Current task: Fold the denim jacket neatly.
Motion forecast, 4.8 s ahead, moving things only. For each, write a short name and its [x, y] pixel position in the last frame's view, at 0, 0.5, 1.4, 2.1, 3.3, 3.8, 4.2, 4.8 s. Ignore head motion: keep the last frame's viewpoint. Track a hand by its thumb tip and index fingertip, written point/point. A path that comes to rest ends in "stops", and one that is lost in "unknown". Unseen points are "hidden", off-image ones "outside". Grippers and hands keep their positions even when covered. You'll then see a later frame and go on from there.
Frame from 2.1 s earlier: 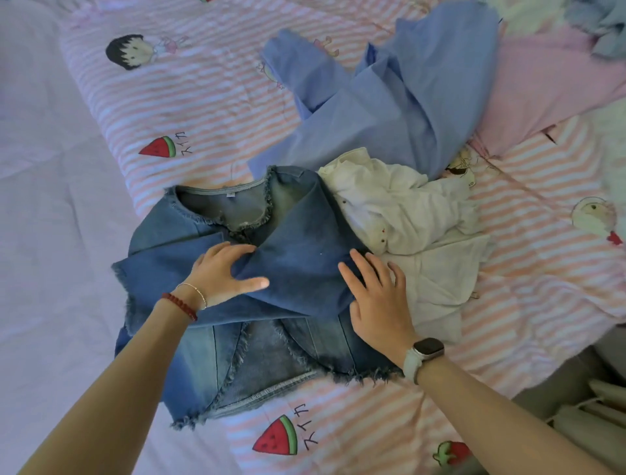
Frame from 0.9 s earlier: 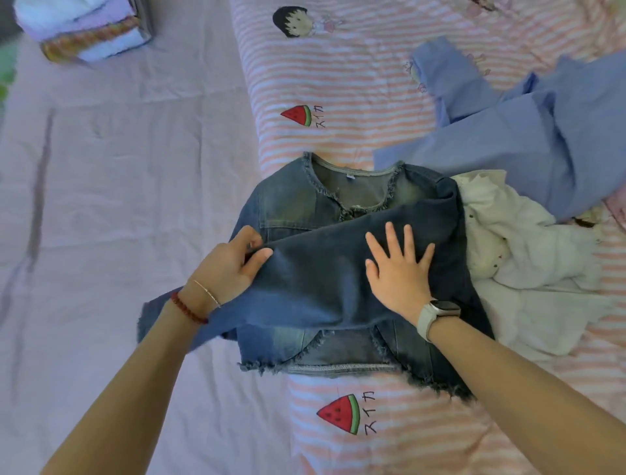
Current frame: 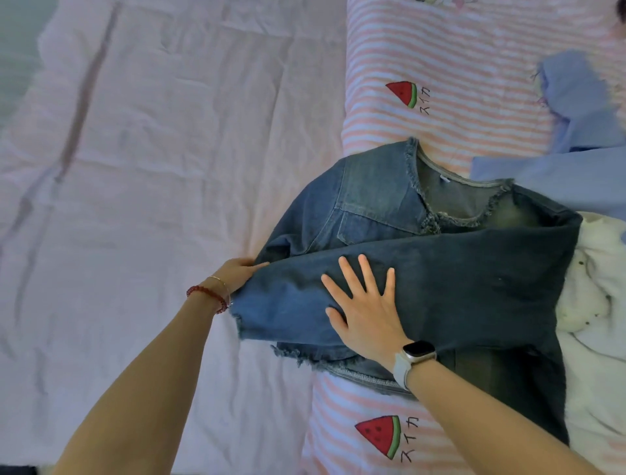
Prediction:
blue denim jacket: [416, 284] [408, 281] [414, 292] [420, 291] [424, 283] [412, 280] [404, 281] [388, 273]
left hand: [271, 264]/[272, 269] [250, 218]/[237, 228] [243, 236]/[244, 247] [251, 206]/[253, 219] [207, 191]/[216, 146] [211, 242]/[211, 256] [201, 220]/[202, 224] [148, 290]/[135, 296]
right hand: [330, 309]/[330, 285] [333, 305]/[333, 279] [332, 355]/[322, 331] [311, 293]/[294, 272] [324, 288]/[263, 268] [335, 333]/[324, 305] [314, 299]/[307, 290] [253, 260]/[241, 228]

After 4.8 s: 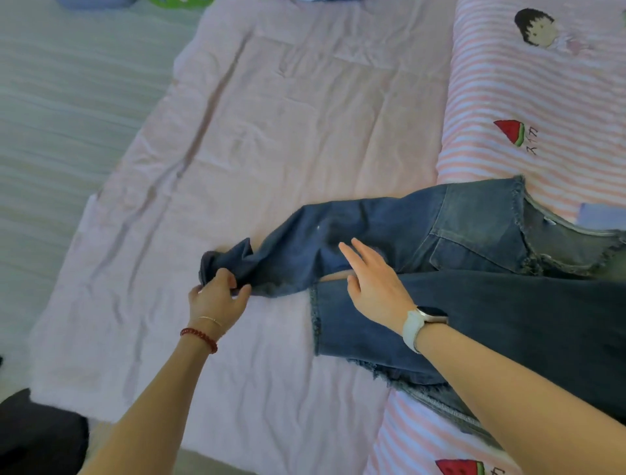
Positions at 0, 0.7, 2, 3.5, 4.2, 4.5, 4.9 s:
blue denim jacket: [484, 309] [489, 315] [522, 329] [543, 343] [270, 234] [250, 256] [256, 253]
left hand: [245, 284]/[233, 287] [205, 249]/[215, 239] [498, 356]/[498, 315] [480, 273]/[440, 234] [141, 134]/[144, 124] [157, 242]/[137, 224] [140, 283]/[119, 266]
right hand: [350, 273]/[341, 241] [358, 272]/[347, 262] outside outside [430, 236]/[438, 204] [351, 308]/[365, 282] [361, 311]/[386, 320]

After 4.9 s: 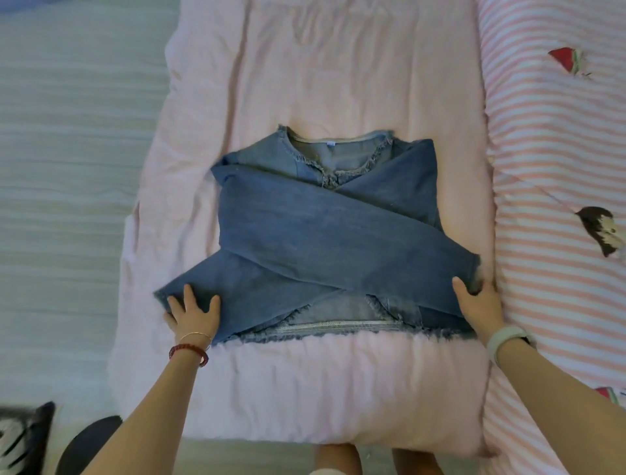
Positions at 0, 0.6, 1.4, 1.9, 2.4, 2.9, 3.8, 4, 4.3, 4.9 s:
blue denim jacket: [328, 240] [313, 240] [265, 240] [259, 239] [260, 240] [238, 268] [255, 313] [262, 313] [262, 310] [268, 315]
left hand: [216, 297]/[186, 284] [276, 292]/[264, 268] [211, 278]/[216, 292] [184, 299]/[173, 299] [288, 268]/[272, 242] [197, 257]/[216, 255] [259, 319]/[249, 291] [251, 307]/[230, 294] [252, 302]/[232, 290] [226, 306]/[200, 306]
right hand: [451, 274]/[470, 277] [383, 251]/[387, 276] [291, 289]/[287, 268] [288, 291]/[285, 279] [284, 156]/[310, 159] [250, 225]/[238, 219] [282, 304]/[272, 278] [290, 303]/[282, 274] [287, 299]/[280, 271] [294, 299]/[307, 280]

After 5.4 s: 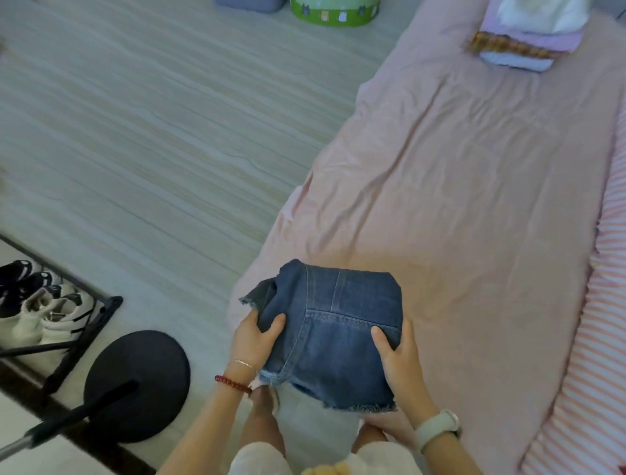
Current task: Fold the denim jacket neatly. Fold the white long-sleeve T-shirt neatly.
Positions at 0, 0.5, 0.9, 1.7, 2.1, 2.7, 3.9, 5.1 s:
blue denim jacket: [331, 333] [146, 240] [160, 79] outside outside outside outside outside
left hand: [283, 312]/[270, 319] [92, 228]/[70, 238] [115, 64]/[92, 66] outside outside outside outside [259, 347]/[277, 380]
right hand: [372, 322]/[382, 308] [208, 217]/[205, 220] [216, 62]/[219, 64] outside outside outside/[574, 9] outside [99, 349]/[130, 357]

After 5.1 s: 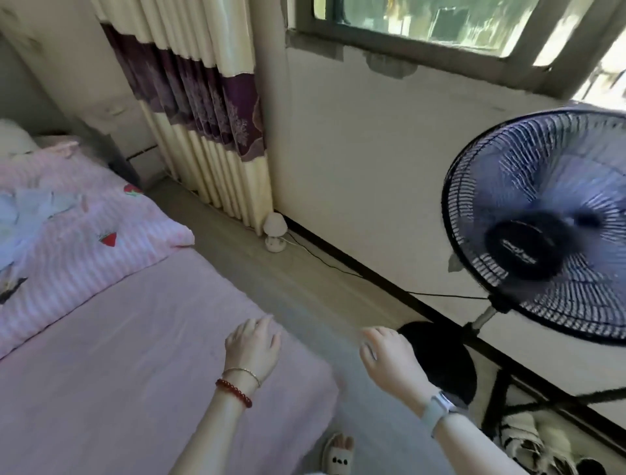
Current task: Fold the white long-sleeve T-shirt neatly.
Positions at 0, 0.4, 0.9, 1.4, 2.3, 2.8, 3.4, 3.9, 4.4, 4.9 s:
white long-sleeve T-shirt: [24, 220] [24, 220] [24, 220] [24, 220] [24, 220] [7, 223] [25, 228] outside outside outside
left hand: [276, 327]/[271, 308] [252, 228]/[242, 225] [192, 188]/[181, 200] [100, 161]/[91, 167] [19, 215]/outside [8, 197]/[2, 198] [48, 211]/[49, 220] outside outside outside
right hand: [365, 337]/[359, 337] [317, 216]/[312, 220] [245, 168]/[238, 172] [142, 132]/[137, 138] [15, 176]/[6, 185] [7, 200]/outside [46, 195]/[39, 206] outside outside outside

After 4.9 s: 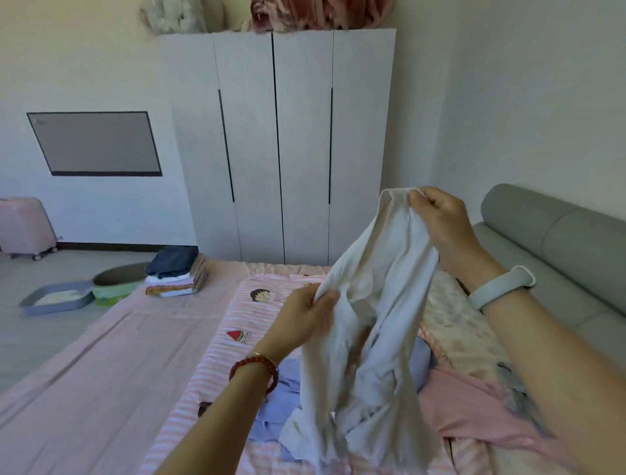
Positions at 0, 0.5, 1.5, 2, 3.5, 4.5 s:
white long-sleeve T-shirt: [372, 338] [315, 386] [420, 380] [355, 442] [265, 405] [225, 386]
left hand: [339, 291]/[333, 306] [307, 268]/[316, 273] [347, 329]/[341, 318] [258, 240]/[245, 226] [230, 263]/[228, 262] [169, 251]/[163, 247]
right hand: [409, 192]/[416, 209] [338, 284]/[332, 305] [508, 182]/[487, 185] [588, 225]/[570, 227] [349, 275]/[349, 294] [310, 248]/[324, 249]

